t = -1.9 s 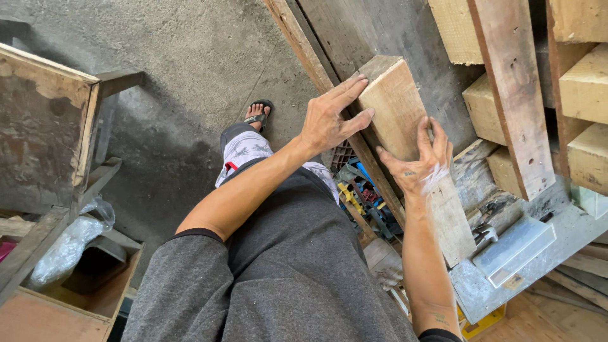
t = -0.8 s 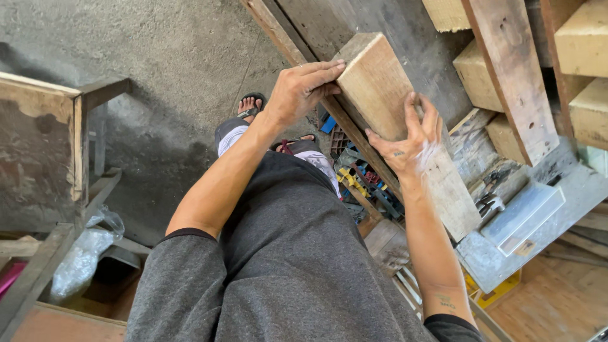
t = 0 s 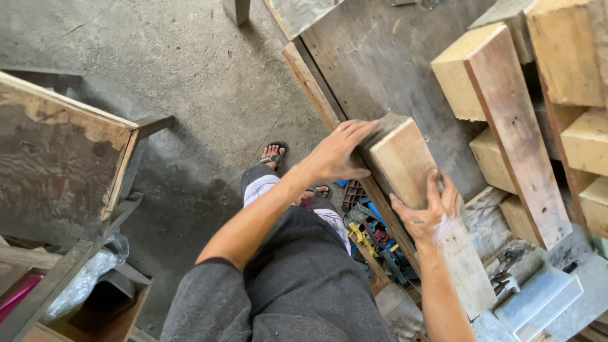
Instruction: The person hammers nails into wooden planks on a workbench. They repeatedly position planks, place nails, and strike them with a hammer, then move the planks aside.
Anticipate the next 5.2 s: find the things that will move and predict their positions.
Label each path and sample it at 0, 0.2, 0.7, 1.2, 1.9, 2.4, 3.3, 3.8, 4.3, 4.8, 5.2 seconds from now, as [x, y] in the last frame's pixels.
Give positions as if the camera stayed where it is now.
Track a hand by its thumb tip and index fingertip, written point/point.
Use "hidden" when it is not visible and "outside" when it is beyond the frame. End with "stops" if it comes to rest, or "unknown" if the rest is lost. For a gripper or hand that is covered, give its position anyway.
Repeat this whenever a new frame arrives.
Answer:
long pale wooden plank: [435, 219] [435, 220] [433, 218] [433, 219] [431, 217] [437, 222] [444, 236] stops
claw hammer with black grip: [503, 284] [503, 284] [503, 284] [503, 284] [503, 284] [503, 284] [503, 284] [503, 284] [495, 317] outside outside
steel nail: hidden hidden hidden hidden hidden [394, 171] [421, 189] [395, 172] [404, 169] [410, 182] [413, 186]
left hand: [365, 174]/[374, 124] [365, 165]/[408, 110] [362, 170]/[413, 123] [363, 171]/[413, 124] [361, 168]/[411, 122] [377, 184]/[403, 174] [395, 188]/[410, 172] [369, 160]/[381, 156] [393, 156]/[393, 151] [399, 167]/[403, 163] [400, 177]/[404, 172]
right hand: [393, 196]/[432, 172] [396, 200]/[434, 171] [399, 204]/[434, 173] [398, 206]/[434, 177] [397, 206]/[433, 180] [386, 203]/[423, 178] [424, 185]/[433, 172] [453, 261]/[457, 257] [457, 298]/[465, 302] outside outside/[430, 319]

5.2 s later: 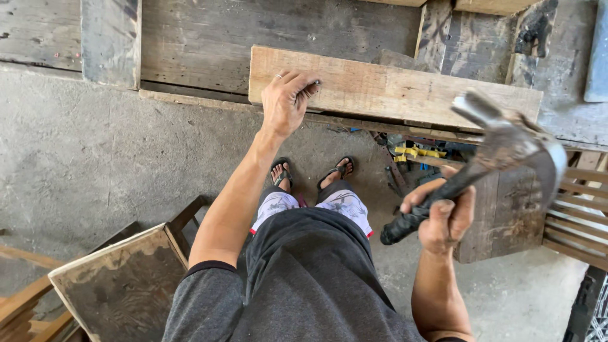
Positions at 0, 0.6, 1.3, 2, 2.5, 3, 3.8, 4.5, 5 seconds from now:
long pale wooden plank: [394, 92] [394, 92] [394, 92] [396, 94] [392, 91] [409, 91] [386, 88] stops
claw hammer with black grip: [470, 176] [370, 151] [389, 162] [490, 208] [393, 146] [377, 145] [390, 140] [486, 237] [500, 239]
left hand: [318, 85]/[317, 79] [324, 94]/[324, 85] [314, 111]/[307, 45] [297, 120]/[301, 51] [300, 118]/[306, 46] [315, 73]/[315, 35] [292, 85]/[270, 71] [275, 92]/[256, 82] [277, 89]/[259, 80]
right hand: [445, 201]/[446, 171] [371, 162]/[368, 142] [384, 172]/[388, 148] [445, 216]/[478, 188] [381, 162]/[395, 137] [373, 148]/[380, 129] [383, 145]/[389, 139] [422, 215]/[413, 190] [504, 246]/[491, 211]

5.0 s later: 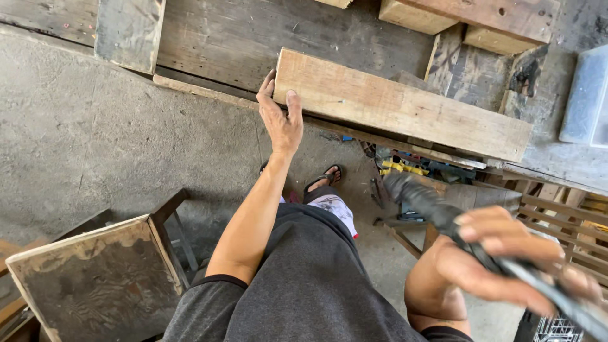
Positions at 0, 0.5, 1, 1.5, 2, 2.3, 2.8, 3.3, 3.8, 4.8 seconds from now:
long pale wooden plank: [403, 106] [402, 104] [402, 100] [397, 99] [349, 100] [325, 116] [342, 118] [378, 117] [384, 114] [379, 81]
claw hammer with black grip: [508, 261] [531, 269] [526, 216] [408, 156] [504, 161] [488, 179] [556, 129] [540, 130] stops
left hand: [292, 94]/[274, 82] [292, 91]/[274, 80] [291, 90]/[273, 80] [279, 89]/[259, 80] [223, 83]/[210, 79] [204, 87]/[187, 81] [300, 118]/[288, 108] [378, 121]/[375, 109] [445, 167]/[442, 156] [346, 152]/[346, 145]
right hand: [508, 268]/[498, 235] [533, 272]/[539, 246] [465, 207]/[461, 187] [391, 164]/[390, 166] [474, 156]/[484, 154] [458, 179]/[465, 176] [519, 137]/[539, 130] [547, 108]/[553, 109] [457, 159]/[461, 152] [399, 51]/[408, 69]

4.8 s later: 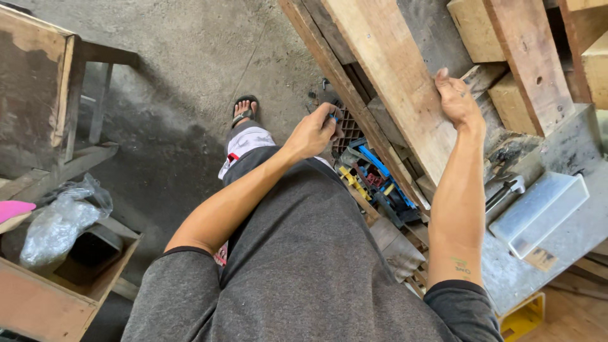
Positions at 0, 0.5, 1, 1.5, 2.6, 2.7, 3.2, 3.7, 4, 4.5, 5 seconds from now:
long pale wooden plank: [404, 81] [410, 95] [402, 106] [396, 105] [411, 112] [409, 111] [412, 111] [418, 118] stops
claw hammer with black grip: [500, 196] [500, 196] [500, 196] [500, 196] [500, 196] [500, 196] [500, 196] [500, 196] [480, 210] [443, 268] [368, 269]
steel nail: hidden hidden hidden hidden hidden hidden [348, 107] [415, 113] [410, 118] [404, 101] [416, 90]
left hand: [333, 122]/[336, 116] [348, 121]/[353, 115] [347, 66]/[363, 53] outside/[409, 0] [335, 95]/[336, 92] [336, 100]/[337, 96] [354, 113]/[355, 108] [416, 120]/[417, 113] [411, 125]/[413, 118] [403, 106]/[413, 102] [413, 98]/[418, 92]
right hand: [438, 66]/[429, 93] [436, 101]/[442, 95] [470, 145]/[477, 136] [362, 193]/[369, 193] [442, 189]/[451, 186] [441, 190]/[450, 186] [443, 192]/[459, 195] [461, 223]/[470, 227] [443, 217]/[460, 224] [413, 257]/[426, 263] [359, 245]/[357, 251]

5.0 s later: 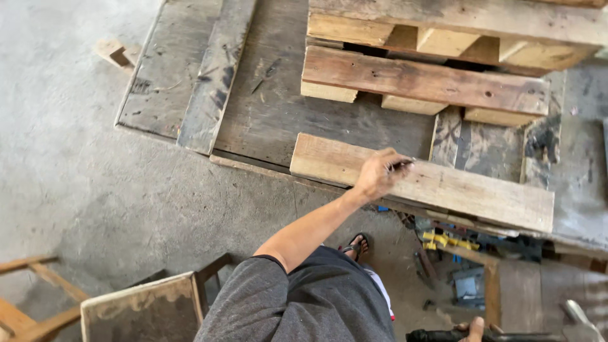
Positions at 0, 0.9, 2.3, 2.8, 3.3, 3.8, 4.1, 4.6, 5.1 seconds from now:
long pale wooden plank: [423, 183] [423, 183] [405, 181] [405, 177] [406, 175] [407, 175] [409, 177] [414, 184] [417, 182]
claw hammer with black grip: [513, 335] [479, 324] [567, 212] stops
left hand: [409, 169]/[409, 163] [365, 155]/[365, 155] [398, 191]/[394, 191] [403, 186]/[398, 185] [404, 184]/[396, 185] [405, 186]/[398, 188] [392, 191]/[389, 191] [338, 241]/[342, 236] [301, 171]/[293, 159]
right hand: [489, 311]/[494, 320] [438, 305]/[444, 309] [449, 199]/[445, 205] [454, 193]/[451, 196] [454, 189]/[452, 195] [455, 190]/[451, 196] [456, 189]/[450, 196] [460, 206]/[447, 205] [476, 196]/[477, 204]

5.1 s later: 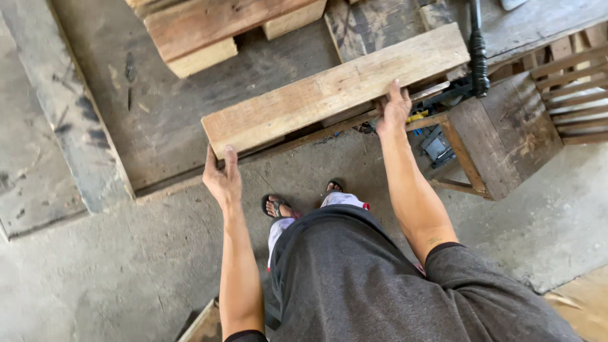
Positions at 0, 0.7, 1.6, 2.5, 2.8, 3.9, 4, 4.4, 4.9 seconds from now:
long pale wooden plank: [337, 90] [311, 33] [313, 28] [285, 40] stops
grey square wooden block: hidden [340, 93] [340, 93] [320, 80] [292, 111] [285, 117] stops
left hand: [229, 152]/[215, 145] [208, 91]/[193, 85] [194, 99]/[184, 95] [188, 148]/[184, 141] [178, 252]/[177, 248] [33, 275]/[29, 276] [18, 238]/[11, 235] [3, 4]/outside outside
right hand: [395, 70]/[400, 76] [364, 5]/[375, 15] [327, 142]/[364, 94] [312, 119]/[346, 75] [295, 140]/[328, 98] [35, 151]/[34, 133] [28, 147]/[31, 129] [71, 231]/[96, 215] [76, 280]/[103, 270]

